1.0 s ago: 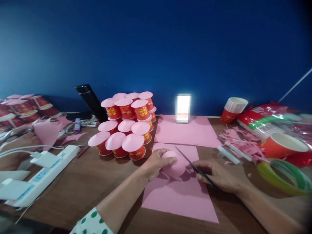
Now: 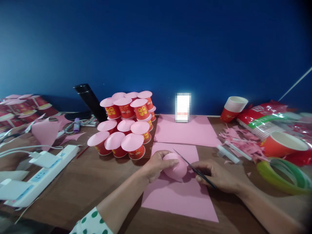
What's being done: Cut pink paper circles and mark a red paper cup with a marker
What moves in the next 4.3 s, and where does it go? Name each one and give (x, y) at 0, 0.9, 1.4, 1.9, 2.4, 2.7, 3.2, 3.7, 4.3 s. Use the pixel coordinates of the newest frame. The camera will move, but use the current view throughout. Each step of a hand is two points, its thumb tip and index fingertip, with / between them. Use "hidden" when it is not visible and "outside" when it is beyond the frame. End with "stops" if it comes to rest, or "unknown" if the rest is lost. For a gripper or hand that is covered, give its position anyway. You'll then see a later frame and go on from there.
pink paper circle: (175, 166) (175, 165) (175, 167) (175, 168) (175, 168) (175, 168) (165, 148) stops
black-handled scissors: (193, 168) (193, 167) (193, 168) (193, 169) (192, 169) (192, 169) (194, 156) (195, 155) (192, 166)
left hand: (180, 161)/(177, 159) (179, 160)/(176, 158) (180, 163)/(178, 161) (181, 164)/(179, 161) (181, 165)/(179, 162) (181, 164)/(178, 161) (165, 145)/(165, 146) unknown
right hand: (193, 178)/(191, 179) (193, 176)/(188, 175) (194, 178)/(190, 178) (194, 179)/(190, 179) (193, 179)/(190, 179) (193, 178)/(191, 179) (195, 163)/(194, 155) (204, 164)/(196, 148) (206, 174)/(200, 170)

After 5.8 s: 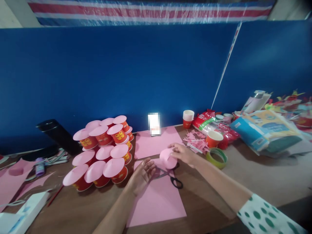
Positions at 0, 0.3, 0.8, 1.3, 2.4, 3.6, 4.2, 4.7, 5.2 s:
pink paper circle: (168, 158) (173, 138) (180, 139) stops
black-handled scissors: (169, 174) (169, 174) (169, 174) (169, 174) (169, 174) (168, 168) (173, 168) (178, 162) (184, 170)
left hand: (147, 161)/(149, 159) (148, 162)/(150, 161) (148, 162)/(151, 161) (149, 164)/(152, 162) (148, 163)/(151, 162) (162, 177)/(165, 177) (162, 174)/(164, 169) (161, 174)/(162, 172) (161, 173)/(162, 173)
right hand: (170, 155)/(168, 148) (174, 135)/(174, 132) (180, 132)/(181, 131) (184, 138)/(182, 133) (184, 151)/(183, 148) (173, 177)/(166, 168) (178, 176)/(173, 169) (180, 171)/(178, 164) (183, 150)/(181, 147)

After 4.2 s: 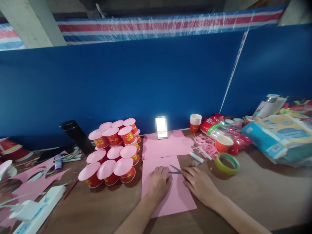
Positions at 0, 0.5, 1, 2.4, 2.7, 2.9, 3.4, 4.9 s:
black-handled scissors: (180, 172) (186, 166) (192, 174) stops
red paper cup: (196, 119) (196, 119) (196, 119) (196, 114) (188, 115) (171, 148) (161, 164) (157, 179)
left hand: (169, 176)/(171, 172) (168, 176)/(169, 174) (168, 176)/(169, 175) (168, 176)/(168, 176) (168, 176)/(169, 175) (168, 174)/(164, 162) (164, 168)/(159, 159) (150, 167)/(166, 167)
right hand: (186, 180)/(180, 172) (188, 175)/(186, 168) (191, 154)/(188, 150) (195, 113)/(198, 111) (190, 118)/(191, 121) (179, 146)/(176, 151) (170, 169)/(168, 179) (166, 186)/(160, 187)

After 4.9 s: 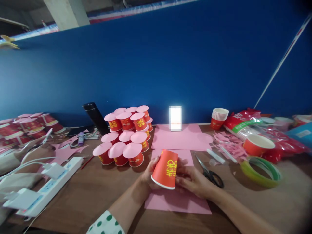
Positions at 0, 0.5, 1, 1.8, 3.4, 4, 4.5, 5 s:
red paper cup: (166, 169) (164, 166) (167, 173) (164, 169) (167, 160) (172, 176) (176, 180) (175, 178)
white marker: (228, 154) (228, 154) (228, 154) (228, 154) hidden (181, 152) (192, 161) hidden
left hand: (159, 155)/(177, 159) (156, 153)/(172, 155) (160, 159)/(171, 164) (157, 155)/(173, 159) (162, 152)/(174, 152) (168, 166)/(182, 170) (172, 170)/(187, 173) (173, 169)/(187, 171)
right hand: (174, 178)/(168, 178) (176, 176)/(171, 171) (171, 177)/(169, 182) (177, 175)/(173, 175) unknown

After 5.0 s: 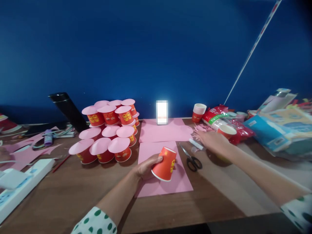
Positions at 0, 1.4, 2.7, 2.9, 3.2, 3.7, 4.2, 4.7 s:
red paper cup: (165, 164) (165, 165) (165, 165) (165, 164) (165, 164) (165, 165) (161, 157) (155, 143)
white marker: hidden hidden hidden (196, 135) (196, 141) (197, 142) (186, 138) (172, 136)
left hand: (162, 157)/(174, 158) (163, 159)/(174, 161) (164, 159)/(173, 161) (163, 158)/(174, 159) (163, 159)/(174, 159) (164, 159)/(173, 159) (157, 150)/(167, 151) (149, 140)/(154, 139)
right hand: (197, 137)/(197, 136) (200, 142)/(200, 141) (201, 135)/(201, 129) (198, 137)/(196, 133) (196, 144)/(195, 139) (196, 145)/(197, 140) (187, 143)/(183, 138) (170, 141)/(169, 139)

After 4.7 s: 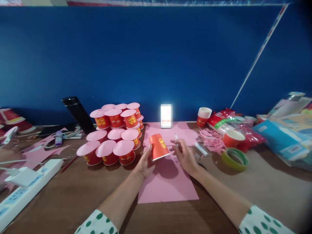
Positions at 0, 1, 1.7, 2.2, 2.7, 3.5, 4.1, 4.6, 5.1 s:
white marker: (176, 140) (177, 157) (176, 158) (177, 157) (177, 158) (184, 159) (184, 157) (180, 161) (178, 163)
right hand: (174, 146)/(173, 143) (174, 154)/(171, 149) (172, 157)/(170, 150) (171, 156)/(170, 149) (173, 156)/(170, 150) (177, 156)/(172, 152) (178, 156)/(175, 154) (176, 160)/(170, 156) (174, 162)/(169, 156)

